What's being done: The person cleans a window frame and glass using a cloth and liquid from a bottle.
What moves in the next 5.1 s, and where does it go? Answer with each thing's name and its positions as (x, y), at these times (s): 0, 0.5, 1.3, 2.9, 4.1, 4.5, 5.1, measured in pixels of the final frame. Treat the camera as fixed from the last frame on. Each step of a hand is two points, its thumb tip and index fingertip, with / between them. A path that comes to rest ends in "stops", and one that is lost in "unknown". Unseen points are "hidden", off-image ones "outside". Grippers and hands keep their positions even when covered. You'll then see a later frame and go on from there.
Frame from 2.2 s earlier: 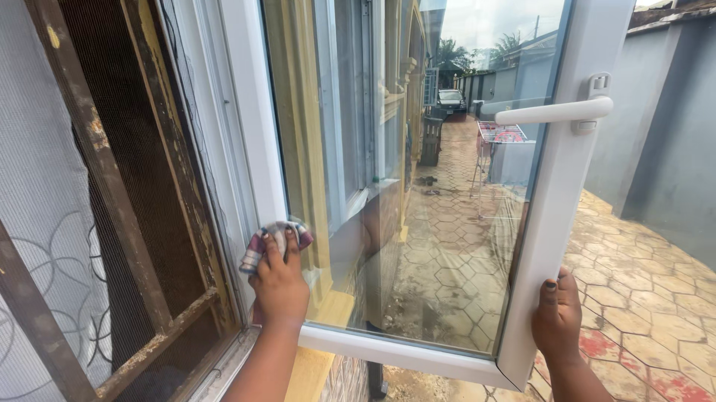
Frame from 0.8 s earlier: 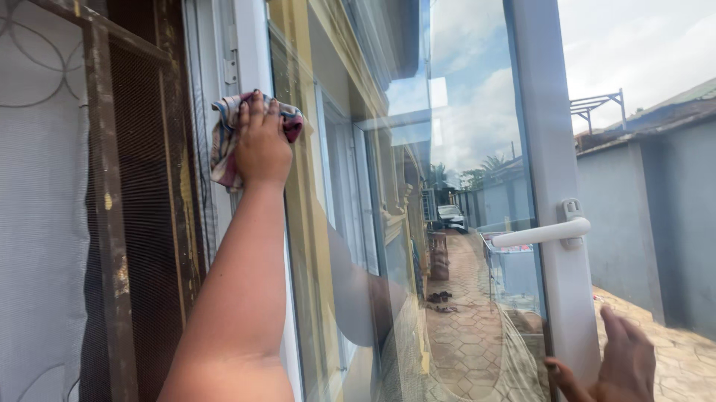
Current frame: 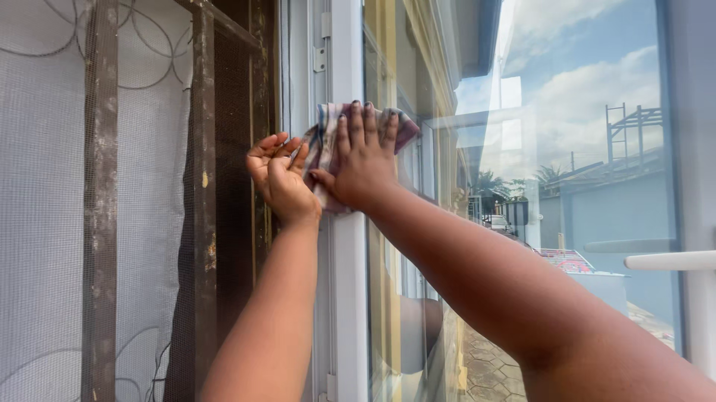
striped maroon and white cloth: (354, 147) (378, 41) (353, 275) (369, 41) (376, 85) (483, 43) (529, 44)
left hand: (284, 154)/(278, 137) (271, 170)/(291, 155) (214, 135)/(252, 114) (393, 207)/(334, 156) (383, 209)/(337, 155) (378, 210)/(336, 158) (384, 211)/(339, 156)
right hand: (321, 161)/(346, 115) (359, 47)/(356, 20) (359, 311)/(340, 297) (382, 55)/(375, 40) (385, 114)/(370, 108) (450, 41)/(433, 24) (525, 70)/(503, 63)

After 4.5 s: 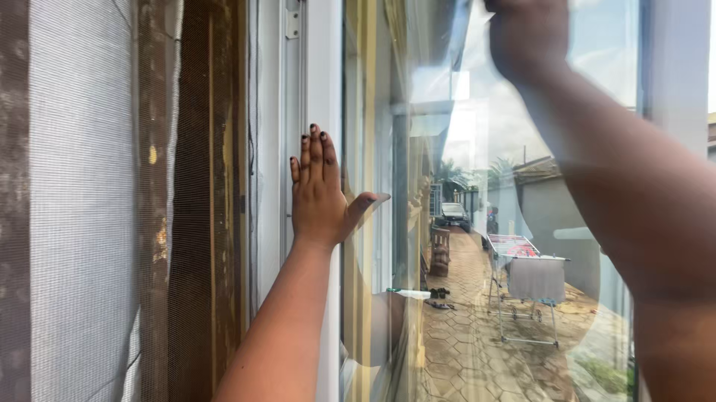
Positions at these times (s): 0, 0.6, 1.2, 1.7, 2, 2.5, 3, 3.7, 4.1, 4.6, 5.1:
striped maroon and white cloth: (498, 4) (549, 9) (507, 46) (385, 200) (450, 115) (443, 312) (569, 171) (594, 331) outside outside (703, 300)
left hand: (376, 196)/(322, 135) (384, 197)/(327, 132) (379, 205)/(329, 136) (352, 214)/(306, 136) (387, 206)/(346, 138) (394, 209)/(345, 144) (396, 209)/(347, 142) (521, 356)/(491, 258) outside/(565, 396) outside/(516, 399) outside
right hand: (461, 0)/outside (541, 39)/(518, 30) (514, 88)/(496, 88) (373, 235)/(353, 217) (465, 147)/(432, 133) (451, 342)/(415, 332) (530, 200)/(542, 153) (589, 351)/(596, 309) outside outside (715, 290)/outside

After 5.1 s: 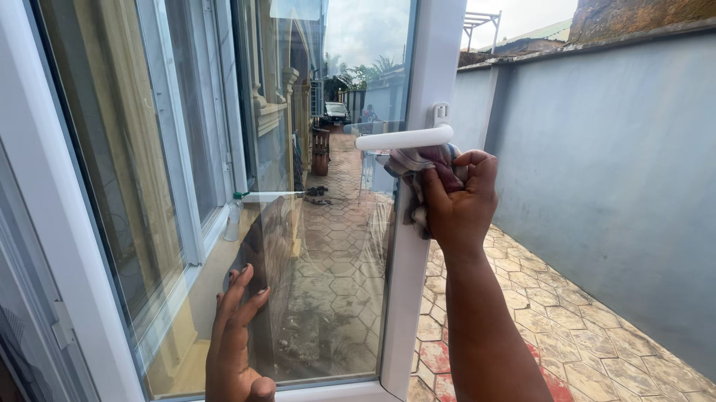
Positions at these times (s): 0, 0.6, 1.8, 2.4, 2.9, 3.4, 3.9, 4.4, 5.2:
striped maroon and white cloth: (423, 176) (424, 154) (310, 349) (412, 128) (422, 150) (419, 135) (411, 134) (430, 308) (465, 147)
white-framed glass window sash: (257, 145) (257, 145) (257, 145) (262, 148) (279, 137) (281, 137) (290, 133) (357, 114) (299, 172)
left hand: (262, 376)/(262, 290) (187, 347)/(204, 308) (249, 314)/(274, 306) (468, 140)/(443, 108) (463, 145)/(446, 112) (465, 79)/(425, 96) (430, 69)/(390, 84) (346, 298)/(417, 258) unknown
right hand: (431, 167)/(458, 161) (409, 141)/(414, 115) (374, 314)/(365, 285) (440, 199)/(446, 172) (447, 202)/(457, 173) (452, 204)/(464, 172) (456, 204)/(468, 171) (425, 363)/(432, 295) (444, 156)/(456, 110)

